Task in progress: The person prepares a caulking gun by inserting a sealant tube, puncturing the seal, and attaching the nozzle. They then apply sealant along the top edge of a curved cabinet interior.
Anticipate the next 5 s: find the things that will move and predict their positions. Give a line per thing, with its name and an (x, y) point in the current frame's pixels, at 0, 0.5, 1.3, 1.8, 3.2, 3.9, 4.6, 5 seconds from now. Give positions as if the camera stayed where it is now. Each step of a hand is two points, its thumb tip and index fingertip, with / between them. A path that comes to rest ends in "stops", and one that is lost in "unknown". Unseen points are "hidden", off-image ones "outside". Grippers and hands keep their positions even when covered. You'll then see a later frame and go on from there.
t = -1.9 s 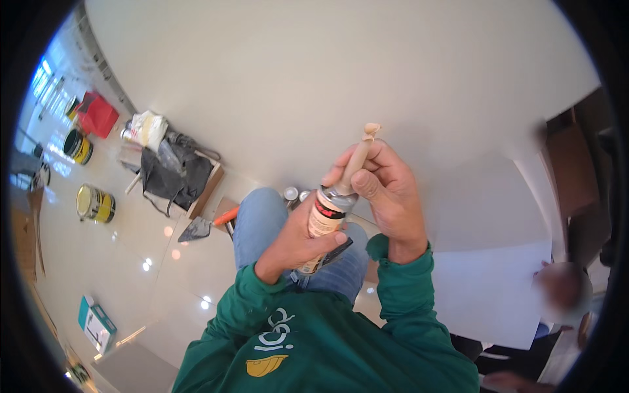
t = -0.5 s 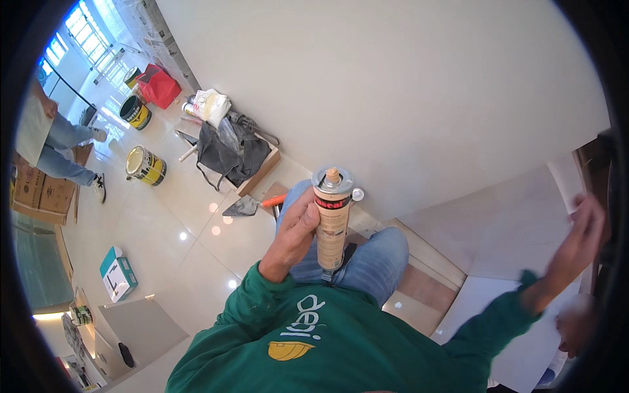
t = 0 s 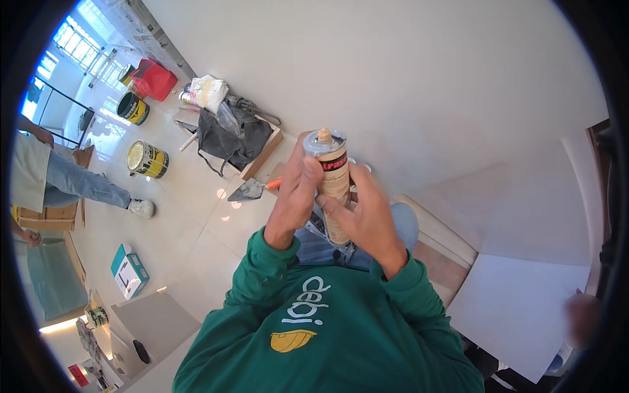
beige sealant cartridge: (333, 185) (338, 170) (243, 113) (286, 152) (315, 179) (319, 165) (313, 210) (286, 198)
grey caulking gun: (329, 231) (331, 210) (285, 138) (307, 182) (335, 228) (332, 218) (337, 254) (326, 249)
left hand: (309, 154)/(327, 140) (320, 117)/(339, 126) (188, 97)/(214, 83) (325, 212)/(302, 193) (290, 163)/(316, 162) (296, 171)/(329, 166) (276, 191)/(305, 175) (237, 164)/(274, 152)
right hand: (318, 202)/(336, 165) (324, 156)/(339, 111) (391, 199)/(359, 206) (351, 222)/(340, 237) (450, 171)/(437, 142) (314, 164)/(343, 132) (306, 224)/(321, 201) (340, 233)/(336, 214)

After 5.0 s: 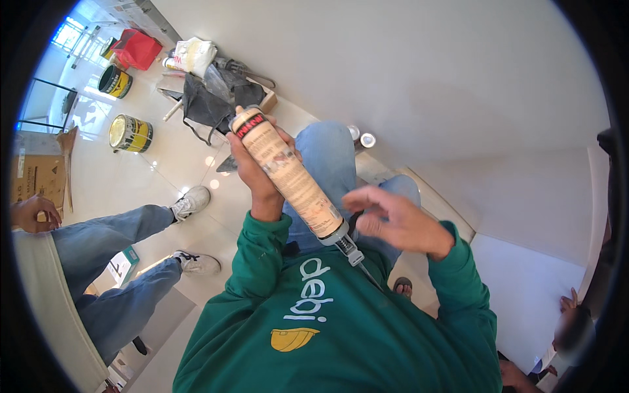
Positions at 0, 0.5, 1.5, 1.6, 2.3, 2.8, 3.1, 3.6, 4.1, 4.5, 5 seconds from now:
beige sealant cartridge: (286, 174) (248, 161) (311, 144) (316, 145) (294, 153) (304, 130) (304, 134) (310, 127) (324, 191) (378, 208) (396, 208)
grey caulking gun: (332, 234) (319, 226) (352, 232) (355, 236) (319, 210) (318, 185) (320, 184) (314, 167) (242, 189) (325, 190) (355, 205)
left hand: (226, 135)/(271, 119) (208, 119)/(254, 95) (284, 155)/(301, 148) (286, 156)/(303, 149) (279, 173)/(286, 167) (334, 223)/(301, 170) (321, 206)/(303, 170) (310, 192)/(298, 153) (232, 217)/(227, 169) (318, 191)/(321, 192) (352, 207)/(350, 214)
right hand: (352, 219)/(345, 195) (316, 254)/(318, 201) (343, 150)/(323, 154) (343, 146)/(322, 152) (319, 196)/(330, 178) (306, 158)/(319, 165) (307, 156)/(326, 162) (318, 152)/(310, 123) (284, 223)/(291, 173) (345, 194)/(354, 196) (371, 193)/(379, 194)

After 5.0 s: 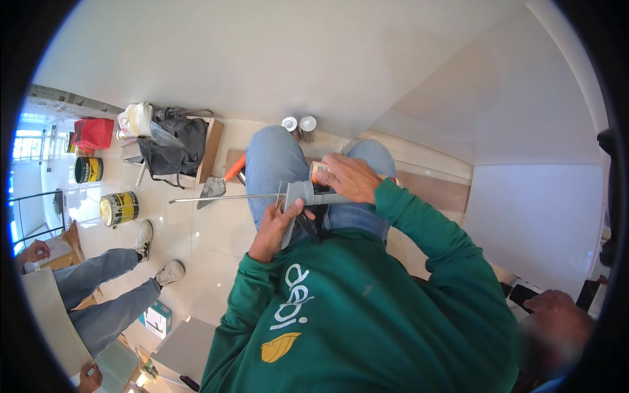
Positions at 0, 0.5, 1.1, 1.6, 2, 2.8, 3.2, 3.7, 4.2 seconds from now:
beige sealant cartridge: (349, 179) (325, 138) (231, 136) (227, 128) (221, 128) (214, 129) stops
grey caulking gun: (307, 193) (316, 203) (288, 217) (286, 222) (284, 224) (277, 219) (267, 217) (264, 185) (325, 142)
black and red sealant cartridge: (308, 128) (308, 128) (308, 128) (308, 128) (308, 128) (308, 128) (314, 131) (339, 123) (392, 152)
left hand: (301, 197)/(308, 202) (301, 214)/(308, 206) (271, 224)/(285, 227) (269, 231)/(281, 229) (268, 234)/(281, 238) (253, 229)/(267, 230) (243, 230)/(256, 230) (251, 201)/(254, 205) (330, 155)/(315, 150)
right hand: (318, 174)/(332, 170) (300, 118)/(316, 117) (214, 128)/(219, 133) (224, 122)/(217, 130) (221, 122)/(213, 128) (316, 136)/(310, 116) (310, 139)/(319, 119) (353, 149)/(357, 110) (410, 169)/(427, 140)

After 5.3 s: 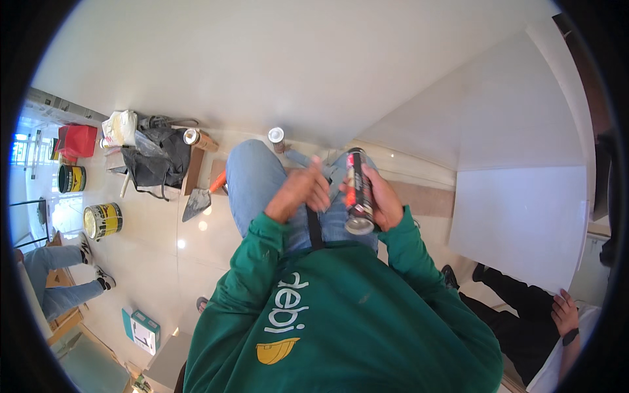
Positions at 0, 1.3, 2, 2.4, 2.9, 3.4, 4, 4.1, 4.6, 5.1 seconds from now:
grey caulking gun: (329, 174) (303, 123) (315, 180) (342, 198) (261, 230) stops
black and red sealant cartridge: (359, 192) (370, 93) (321, 187) (324, 188) (281, 195) (190, 265) (173, 283) (176, 265) (232, 201) (271, 218)
orange and black utility knife: (230, 193) (230, 193) (230, 193) (230, 193) (230, 193) (230, 193) (205, 188) (197, 166) (297, 152) (327, 196)
left hand: (317, 159)/(326, 176) (349, 185)/(330, 123) (342, 238)/(355, 197) (344, 225)/(345, 184) (258, 231)/(260, 227) (184, 271)/(201, 248) (172, 301)/(192, 265) (170, 286)/(200, 244) (217, 186)/(225, 166) (269, 202)/(282, 185)
right hand: (367, 164)/(351, 173) (374, 121)/(367, 60) (323, 220)/(342, 162) (328, 217)/(338, 170) (289, 177)/(278, 167) (218, 181)/(213, 183) (204, 191)/(204, 185) (184, 169)/(188, 163) (300, 153)/(285, 140) (325, 218)/(320, 183)

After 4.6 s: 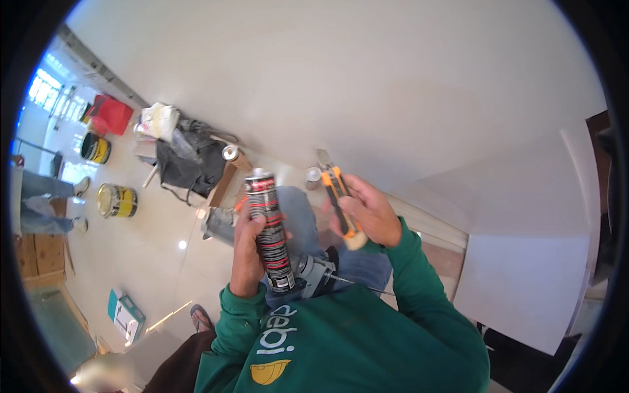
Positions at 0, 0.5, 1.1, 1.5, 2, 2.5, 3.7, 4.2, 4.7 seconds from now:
black and red sealant cartridge: (269, 232) (307, 258) (320, 265) (319, 295) (326, 285) (325, 276) stops
orange and black utility knife: (341, 201) (363, 250) (354, 268) (355, 300) (357, 295) (355, 286) (358, 285) (355, 285) (351, 280)
left hand: (259, 215)/(267, 196) (311, 245)/(320, 229) (337, 277)/(323, 251) (342, 307)/(322, 280) (345, 292)/(328, 276) (346, 281)/(326, 262) (340, 278)/(326, 262) (339, 277)/(325, 264) (340, 270)/(328, 265)
right hand: (343, 203)/(330, 187) (358, 268)/(358, 235) (348, 286)/(358, 258) (347, 317)/(362, 289) (345, 311)/(364, 291) (344, 301)/(359, 282) (347, 299)/(362, 282) (343, 297)/(359, 280) (340, 291)/(354, 278)

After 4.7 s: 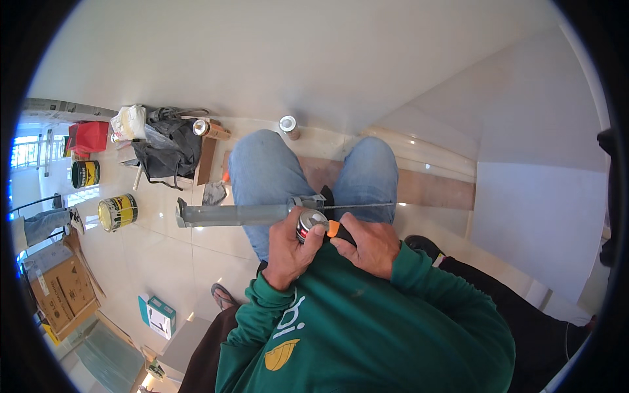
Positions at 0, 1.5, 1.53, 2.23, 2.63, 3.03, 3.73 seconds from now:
grey caulking gun: (263, 213) (263, 213) (263, 213) (263, 213) (263, 213) (263, 213) (302, 205)
black and red sealant cartridge: (310, 228) (285, 245) (275, 259) (180, 253) (183, 253) (182, 258) (206, 209)
orange and black utility knife: (342, 232) (338, 204) (355, 190) (343, 153) (332, 151) (260, 126) (172, 155)
left hand: (325, 224)/(315, 220) (285, 252)/(298, 238) (268, 272)/(292, 247) (209, 274)/(190, 228) (150, 260)/(170, 232) (157, 260)/(176, 240) (137, 199)/(163, 180)
right hand: (334, 245)/(347, 229) (340, 207)/(351, 196) (344, 197)/(356, 189) (344, 139)/(330, 139) (320, 133)/(321, 153) (260, 130)/(247, 120) (305, 193)/(307, 183)

